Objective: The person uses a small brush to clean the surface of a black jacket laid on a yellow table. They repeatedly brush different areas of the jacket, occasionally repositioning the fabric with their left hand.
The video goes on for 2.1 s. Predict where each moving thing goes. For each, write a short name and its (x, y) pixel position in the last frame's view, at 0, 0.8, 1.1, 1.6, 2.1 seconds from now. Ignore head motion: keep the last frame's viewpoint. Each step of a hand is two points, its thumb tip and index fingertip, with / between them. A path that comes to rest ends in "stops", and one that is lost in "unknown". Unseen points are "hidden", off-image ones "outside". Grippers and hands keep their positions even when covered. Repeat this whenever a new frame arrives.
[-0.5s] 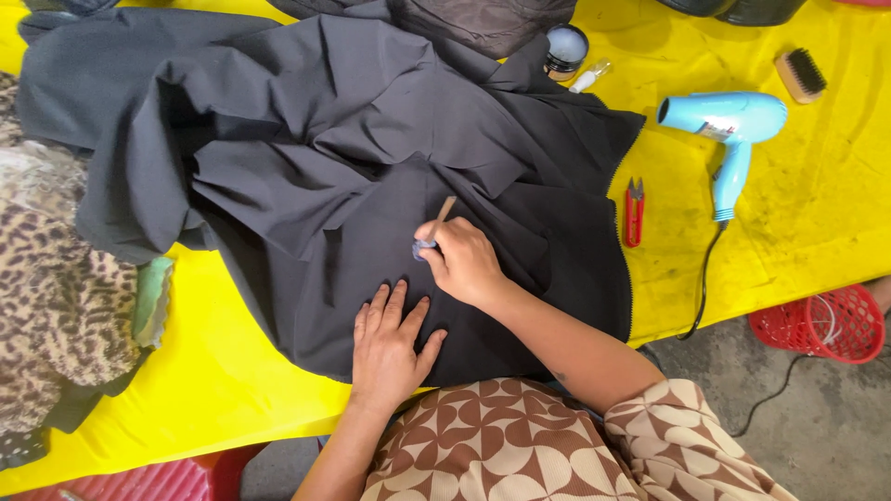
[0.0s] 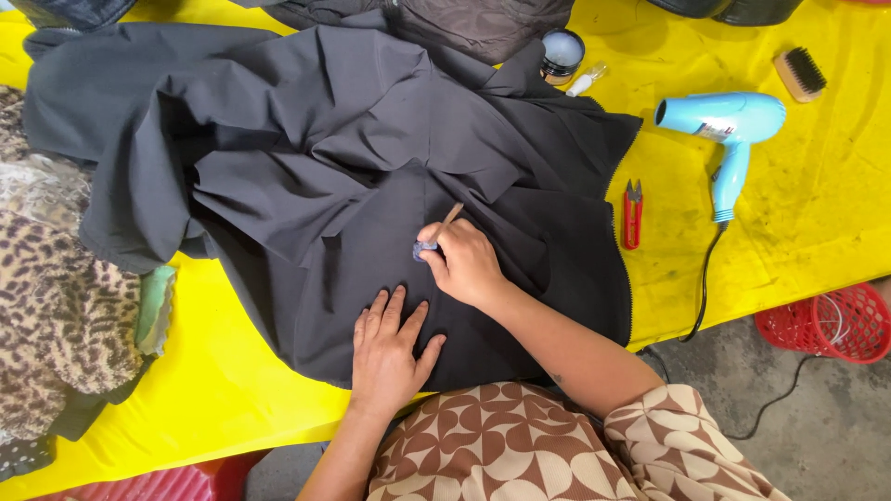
small wooden-handled brush: (443, 227) (431, 233) (425, 205) (424, 214) (457, 191)
left hand: (441, 337)/(424, 308) (439, 338)/(422, 306) (436, 337)/(422, 307) (429, 337)/(419, 311) (413, 329)/(415, 311)
right hand: (425, 254)/(425, 240) (417, 291)/(422, 279) (416, 248)/(425, 236) (410, 259)/(418, 241) (413, 247)/(420, 231)

